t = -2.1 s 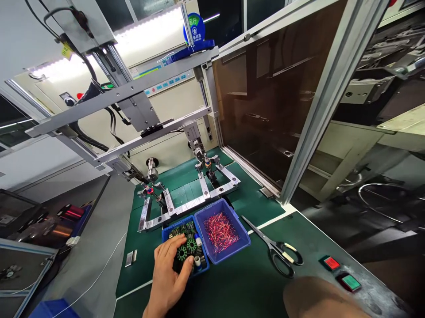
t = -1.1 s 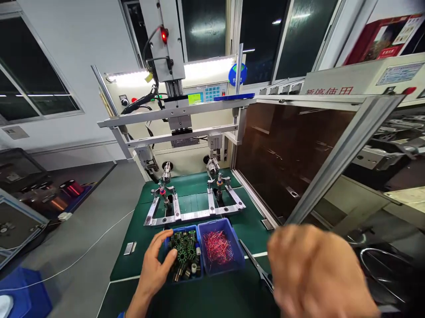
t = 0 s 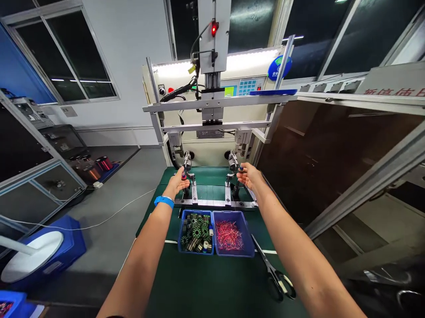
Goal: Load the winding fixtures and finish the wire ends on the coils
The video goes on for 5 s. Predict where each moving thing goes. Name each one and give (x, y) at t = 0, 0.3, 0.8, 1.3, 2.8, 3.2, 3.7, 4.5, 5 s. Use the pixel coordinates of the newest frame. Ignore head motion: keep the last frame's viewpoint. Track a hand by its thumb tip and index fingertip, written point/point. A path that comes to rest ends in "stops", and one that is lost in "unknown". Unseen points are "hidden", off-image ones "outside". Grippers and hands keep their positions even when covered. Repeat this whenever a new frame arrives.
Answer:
copper-wound stator coil: (239, 171) (237, 179) (203, 293) (207, 286) stops
red-wound stator coil: (184, 178) (183, 172) (175, 228) (193, 278) stops
green unwound stator core: hidden hidden hidden hidden (222, 221) (241, 168) (242, 174) (240, 176) (238, 174)
green unwound stator core: hidden hidden hidden hidden (191, 224) (184, 224) (186, 221) (187, 214) (192, 203)
white and blue cap: (240, 176) (239, 177) (200, 295) hidden hidden hidden hidden hidden hidden
left hand: (183, 166)/(186, 175) (183, 164)/(184, 168) (176, 229)/(181, 222) (191, 280)/(195, 264) (196, 232)/(193, 220) (190, 229)/(185, 221) (190, 225)/(186, 219) (193, 218)/(190, 209) (195, 209)/(195, 199)
right hand: (241, 163)/(238, 167) (241, 172)/(232, 175) (197, 310)/(195, 287) (209, 240)/(204, 230) (216, 229)/(218, 214) (234, 171)/(242, 163) (235, 177)/(240, 171) (238, 180)/(238, 177) (237, 179)/(238, 178)

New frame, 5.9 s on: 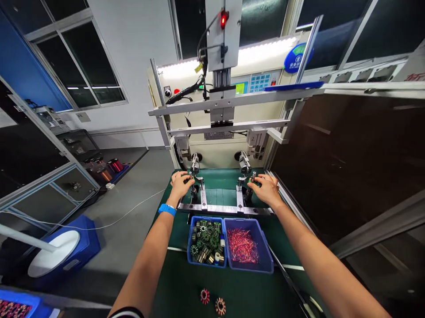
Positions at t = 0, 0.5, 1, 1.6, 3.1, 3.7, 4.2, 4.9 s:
copper-wound stator coil: (220, 306) (220, 306) (220, 306) (220, 306) (220, 306) (220, 306) (220, 306) (227, 296)
white and blue cap: (218, 257) (218, 257) (218, 257) (219, 260) (253, 178) (248, 178) stops
white and blue cap: (222, 243) (222, 243) (223, 240) (191, 171) (193, 177) (195, 174) stops
left hand: (192, 180)/(192, 178) (193, 182)/(193, 180) (221, 240)/(228, 243) (192, 172)/(192, 170) (193, 181)/(193, 178) (155, 233)/(154, 224) (139, 290)/(137, 280) (212, 232)/(213, 223)
right hand: (249, 182)/(250, 181) (250, 182)/(253, 180) (236, 230)/(233, 225) (221, 260)/(218, 258) (250, 184)/(252, 181) (322, 276)/(320, 262) unknown

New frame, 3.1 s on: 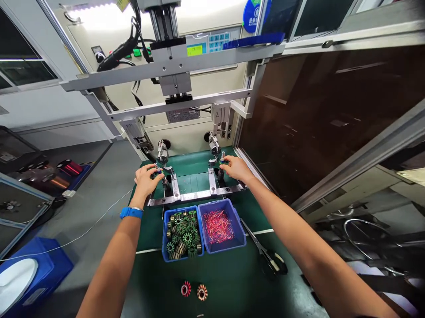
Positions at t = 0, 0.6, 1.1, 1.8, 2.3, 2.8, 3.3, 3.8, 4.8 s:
copper-wound stator coil: (202, 292) (202, 292) (202, 292) (207, 284) (189, 242) (192, 250) (180, 241) (173, 235) (191, 250)
white and blue cap: hidden hidden hidden (209, 284) (191, 239) (195, 249) (221, 225) (194, 236) hidden
white and blue cap: (221, 160) (211, 165) stops
left hand: (161, 174)/(161, 171) (121, 245)/(120, 235) (110, 316)/(110, 301) (182, 232)/(183, 220) (187, 244)/(188, 238) (190, 250)/(192, 246) (180, 236)/(181, 233) (165, 231)/(174, 228) (190, 259)/(186, 232)
right hand: (220, 165)/(222, 162) (284, 237)/(281, 224) unknown

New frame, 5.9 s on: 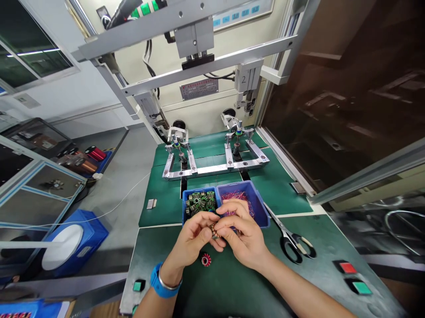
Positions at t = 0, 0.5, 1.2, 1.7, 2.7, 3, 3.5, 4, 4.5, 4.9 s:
black-handled scissors: (288, 234) (288, 234) (288, 234) (288, 234) (288, 234) (291, 237) (302, 263) (274, 236) (280, 243) (284, 230)
copper-wound stator coil: (214, 231) (209, 225) (213, 229) (212, 233) (219, 241) (221, 239) (231, 233) (235, 228) (233, 231) hidden
left hand: (211, 230)/(219, 220) (212, 237)/(207, 219) (213, 236)/(210, 215) (219, 236)/(224, 232) (220, 234)/(222, 238) (221, 231)/(222, 236) (234, 225)/(230, 230) (245, 221)/(239, 224) (239, 226)/(233, 233) (187, 236)/(189, 242)
right hand: (220, 225)/(216, 229) (220, 230)/(214, 230) (219, 227)/(213, 227) (219, 229)/(215, 233) (271, 230)/(266, 217) (295, 244)/(293, 236) (306, 272)/(281, 247) (268, 242)/(256, 231) (272, 246)/(260, 236) (285, 237)/(275, 225)

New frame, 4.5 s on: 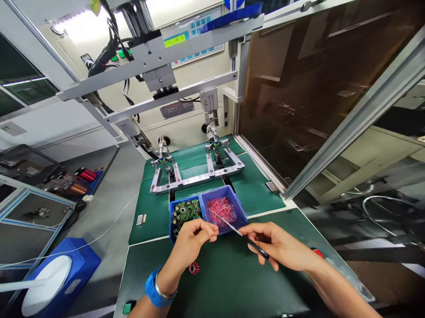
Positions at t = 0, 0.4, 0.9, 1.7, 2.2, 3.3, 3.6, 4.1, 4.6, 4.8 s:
black-handled scissors: (244, 238) (251, 225) (265, 233) stops
copper-wound stator coil: (210, 234) hidden hidden (170, 257) stops
red-wound stator coil: (194, 268) (194, 268) (194, 268) (196, 280) (196, 275) (194, 270) (193, 274) (194, 276) (200, 284) (205, 287)
white and blue cap: hidden hidden hidden (200, 277) (205, 271) (186, 228) stops
left hand: (215, 229)/(212, 236) (172, 246)/(175, 251) (167, 254)/(170, 254) (194, 275)/(200, 274) (190, 273)/(199, 269) (190, 268)/(193, 260) (187, 267)/(196, 262) (192, 283)/(193, 261) (195, 278)/(211, 269) (205, 282)/(215, 288)
right hand: (244, 242)/(237, 236) (256, 233)/(250, 223) (220, 267)/(216, 257) (199, 277)/(194, 278) (211, 266)/(204, 265) (200, 254)/(196, 259) (198, 281)/(189, 262) (198, 277)/(194, 268) (200, 272)/(199, 279) (203, 269)/(204, 278)

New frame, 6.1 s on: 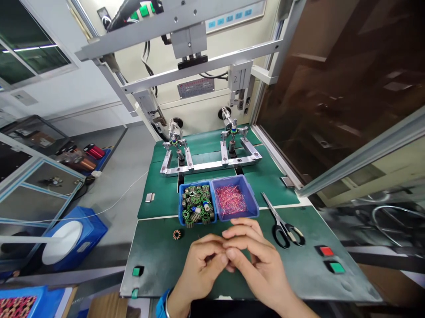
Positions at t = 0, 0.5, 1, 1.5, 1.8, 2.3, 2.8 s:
black-handled scissors: (280, 223) (280, 222) (279, 235) (258, 223) (260, 222) (263, 223) (271, 216)
red-wound stator coil: (217, 247) (216, 237) (222, 227) (230, 221) (231, 220) (231, 225) (222, 258)
left hand: (229, 254)/(234, 267) (214, 230)/(219, 233) (222, 220)/(225, 224) (237, 213)/(235, 219) (239, 211)/(236, 216) (238, 215)/(236, 222) (223, 251)/(229, 253)
right hand: (231, 246)/(228, 246) (285, 231)/(285, 223) (284, 241)/(267, 225) (262, 228)/(249, 221) (262, 227)/(250, 220) (267, 229)/(256, 222) (257, 241)/(252, 236)

